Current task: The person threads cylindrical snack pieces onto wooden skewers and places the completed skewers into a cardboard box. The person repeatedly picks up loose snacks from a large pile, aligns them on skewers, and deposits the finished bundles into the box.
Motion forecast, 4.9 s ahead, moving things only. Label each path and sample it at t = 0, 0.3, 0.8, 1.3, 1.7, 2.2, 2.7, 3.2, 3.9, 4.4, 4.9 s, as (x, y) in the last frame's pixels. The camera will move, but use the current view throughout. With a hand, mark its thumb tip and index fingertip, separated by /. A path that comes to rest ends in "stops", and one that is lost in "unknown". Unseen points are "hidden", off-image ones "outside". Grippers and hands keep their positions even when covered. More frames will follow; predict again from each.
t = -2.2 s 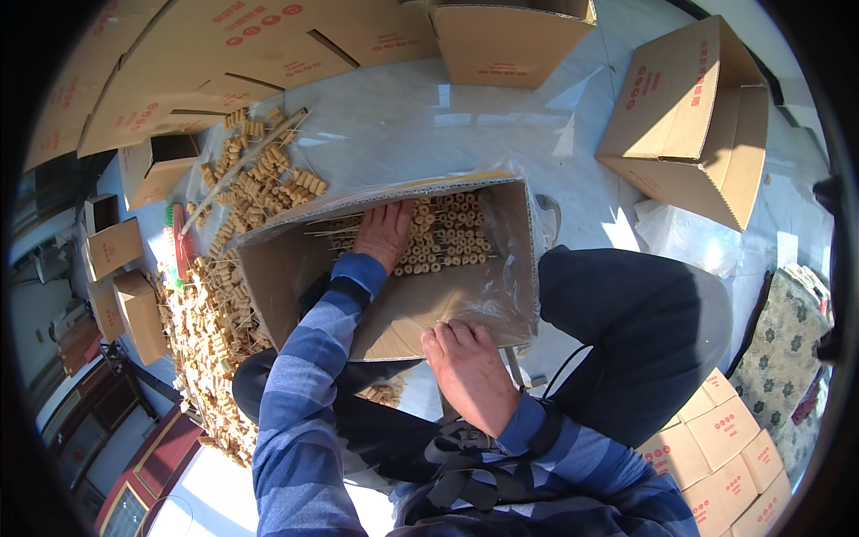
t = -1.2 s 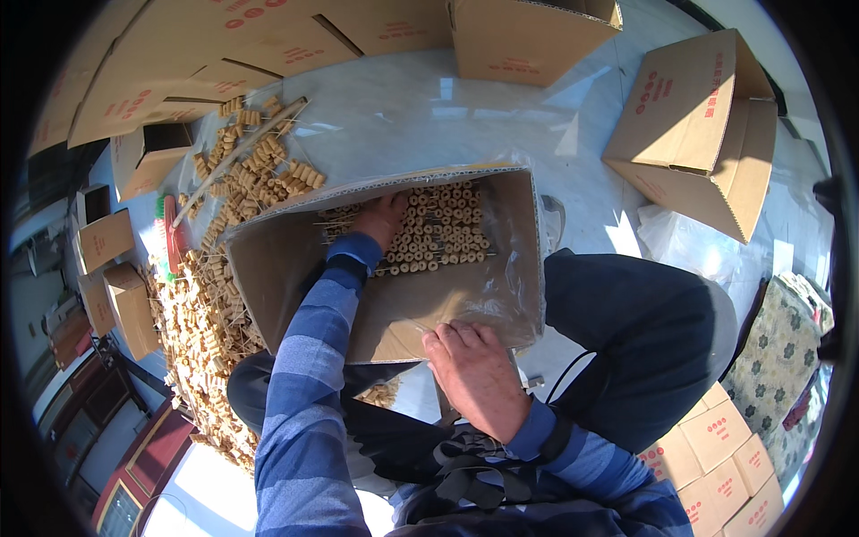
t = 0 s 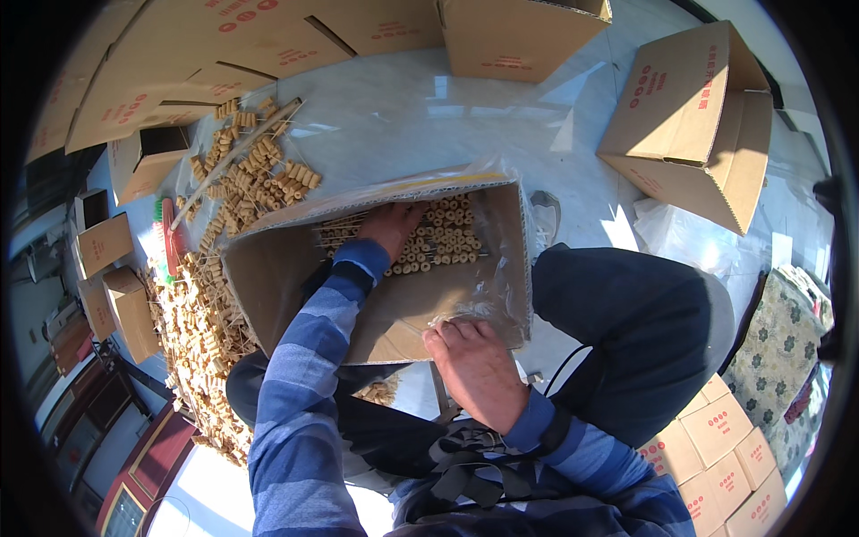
open cardboard box with plastic liner: (380, 271) (378, 267) (380, 274) (380, 276) (386, 270) (374, 251) (372, 240) stops
bunch of snack skewers: (403, 222) (403, 218) (389, 223) (386, 219) (386, 219) hidden hidden hidden hidden hidden hidden
bunch of snack skewers: hidden hidden hidden hidden hidden hidden hidden (255, 387) (229, 461) (233, 456) (227, 432)
left hand: (398, 225)/(422, 199) (395, 225)/(411, 205) (377, 227)/(372, 220) (369, 220)/(363, 207) (364, 219)/(362, 204) (239, 450)/(236, 439) (311, 415)/(312, 410) (247, 408)/(256, 402) (245, 485)/(249, 483) (286, 499)/(298, 499) (269, 457)/(284, 446)
right hand: (444, 356)/(435, 332) (448, 352)/(440, 329) (443, 351)/(440, 331) (448, 353)/(440, 329) (450, 346)/(440, 328) (410, 381)/(389, 368) (366, 411)/(354, 400) (385, 403)/(377, 392) (288, 494)/(290, 478) (255, 478)/(260, 464) (268, 454)/(278, 452)

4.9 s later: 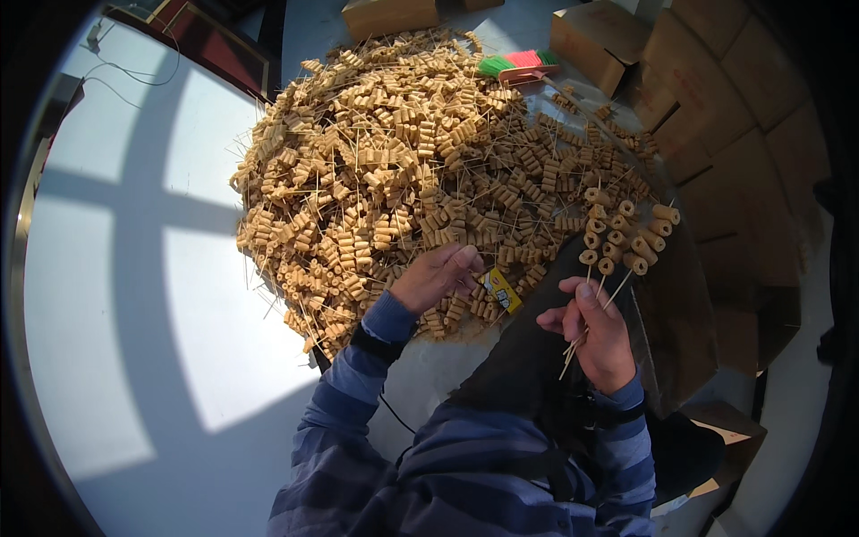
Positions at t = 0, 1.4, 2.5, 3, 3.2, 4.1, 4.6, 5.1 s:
bunch of snack skewers: (620, 242) (601, 247) (632, 269) (666, 330) (664, 342) (647, 352) (646, 358) (645, 366)
left hand: (464, 249)/(468, 263) (353, 174)/(348, 177) (540, 259)/(554, 266) (632, 308)/(640, 297) (636, 258)/(655, 256) (608, 268)/(635, 257) (610, 281)/(629, 283) (626, 320)/(643, 302)
right hand: (587, 285)/(561, 287) (583, 291)/(556, 298) (608, 307)/(577, 301) (638, 383)/(618, 385) (632, 399)/(611, 403) (623, 412)/(603, 418) (638, 405)/(611, 391) (634, 408)/(603, 405)

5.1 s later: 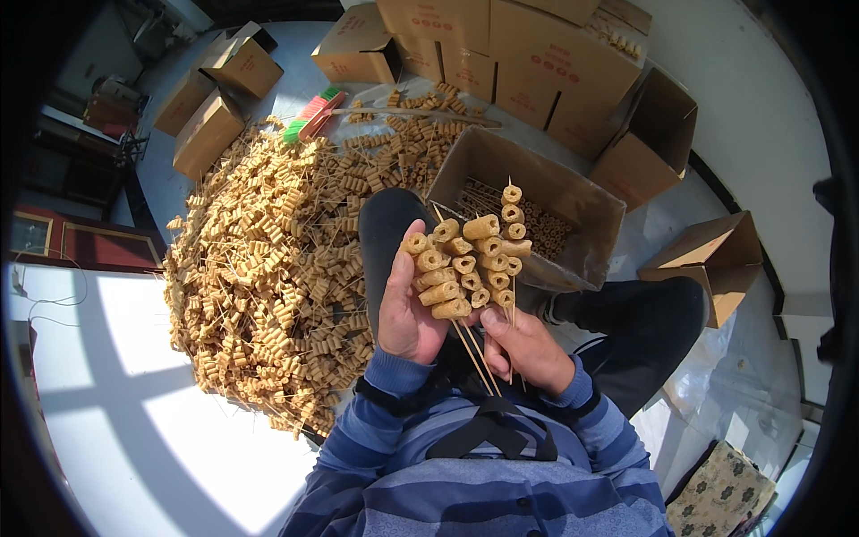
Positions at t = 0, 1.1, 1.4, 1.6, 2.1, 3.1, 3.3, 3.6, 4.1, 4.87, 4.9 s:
bunch of snack skewers: (467, 268) (461, 267) (464, 269) (463, 272) (446, 262) (437, 261) (435, 256) (444, 242) (461, 244) (507, 190) (505, 187)
left hand: (393, 251)/(423, 223) (408, 276)/(449, 230) (412, 280)/(458, 239) (412, 286)/(465, 243) (396, 269)/(447, 216) (395, 267)/(454, 212) (394, 259)/(448, 207) (426, 255)/(440, 194) (421, 273)/(454, 229) (504, 200)/(513, 175) (497, 194)/(511, 173)
right hand: (490, 309)/(468, 326) (507, 295)/(489, 314) (501, 296)/(485, 320) (496, 302)/(482, 325) (504, 301)/(493, 314) (481, 328)/(466, 349) (484, 331)/(471, 335) (498, 299)/(516, 236) (452, 284)/(476, 219) (510, 221)/(523, 190) (505, 216)/(518, 188)

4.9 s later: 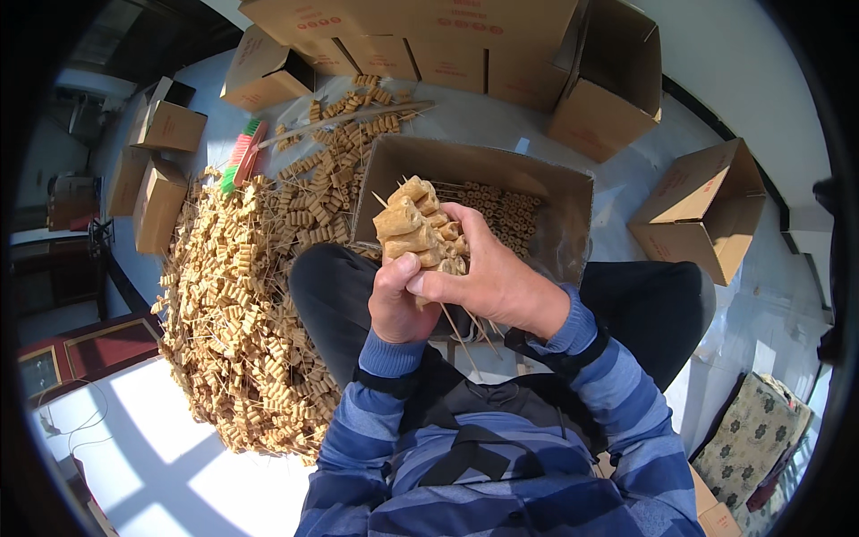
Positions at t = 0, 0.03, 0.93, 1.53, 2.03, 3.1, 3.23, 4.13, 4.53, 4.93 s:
bunch of snack skewers: (419, 235) (415, 233) (442, 219) (429, 232) (442, 230) hidden hidden hidden hidden hidden
left hand: (408, 264)/(427, 205) (398, 259)/(423, 203) (226, 276)/(255, 231) (235, 285)/(257, 237) (261, 270)/(276, 226) (386, 345)/(388, 345) (407, 334)/(405, 340) (347, 364)/(351, 370) (354, 346)/(346, 348) (344, 348)/(343, 351)
right hand: (423, 289)/(449, 213) (414, 286)/(441, 212) (448, 242)/(457, 196) (430, 252)/(426, 208) (424, 243)/(429, 202) (475, 243)/(474, 231) (476, 250)/(475, 239) (456, 265)/(449, 250) (457, 280)/(447, 267) (375, 329)/(366, 318)

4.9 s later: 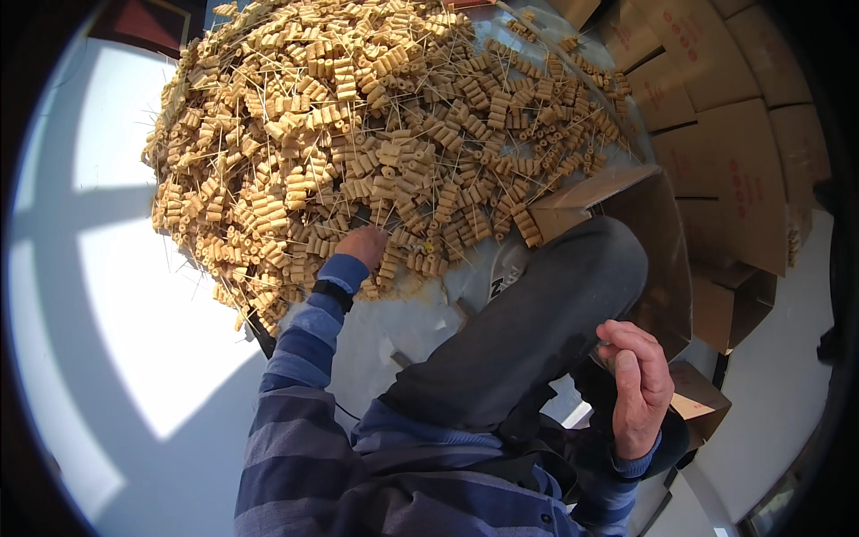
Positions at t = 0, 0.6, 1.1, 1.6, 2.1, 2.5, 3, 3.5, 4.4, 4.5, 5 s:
yellow snack wrapper: (402, 234) (402, 234) (417, 243) (417, 170) (706, 277) (696, 282) (734, 285) hidden hidden hidden hidden
bunch of snack skewers: (407, 242) (564, 226) (624, 214) (582, 282) (707, 394) (690, 388) (688, 387) (707, 369) (619, 281) (616, 286) (613, 292)
left hand: (389, 238)/(380, 237) (472, 331)/(485, 319) (403, 245)/(402, 226) (413, 176)/(415, 185) (694, 253)/(660, 263) (695, 271)/(676, 268) (709, 262)/(699, 241) (356, 203)/(354, 193) (368, 260)/(365, 263) (368, 260)/(362, 254) (345, 243)/(349, 235)
right hand: (617, 354)/(610, 333) (526, 280)/(501, 288) (583, 283)/(554, 286) (555, 365)/(523, 371) (664, 428)/(645, 425) (659, 418)/(642, 416) (660, 414)/(647, 412) (666, 404)/(647, 407) (576, 359)/(555, 365) stops

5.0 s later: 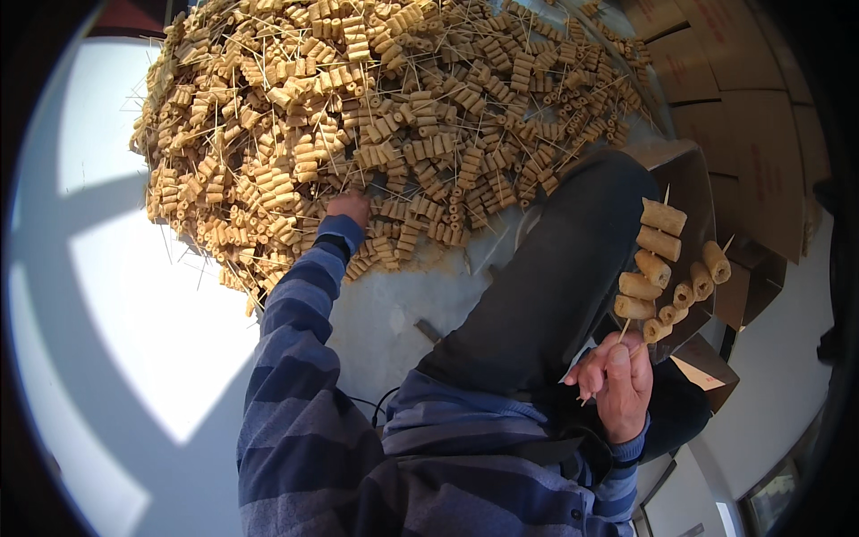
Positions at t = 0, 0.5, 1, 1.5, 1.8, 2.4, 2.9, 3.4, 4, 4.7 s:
bunch of snack skewers: (664, 275) (623, 260) (564, 223) (695, 251) (687, 250) (669, 265) (742, 298) (662, 351) (660, 366) (651, 357)
single snack skewer: hidden hidden hidden hidden (371, 256) (377, 250) (474, 317) (585, 322) (598, 325) (590, 319)
left hand: (358, 214)/(362, 205) (332, 231)/(326, 230) (526, 336)/(531, 348) (492, 266)/(498, 270) (431, 232)/(406, 228) (405, 253)/(398, 257) (455, 380)/(473, 324) (619, 394)/(662, 311) (632, 370)/(652, 316) (642, 341)/(668, 306)
right hand: (624, 347)/(600, 350) (600, 329)/(578, 334) (573, 304)/(535, 289) (639, 313)/(604, 316) (648, 308)/(614, 312) (632, 332)/(600, 339) (687, 377)/(664, 356) (627, 387)/(609, 390) (629, 408)/(605, 418) (621, 396)/(594, 402)

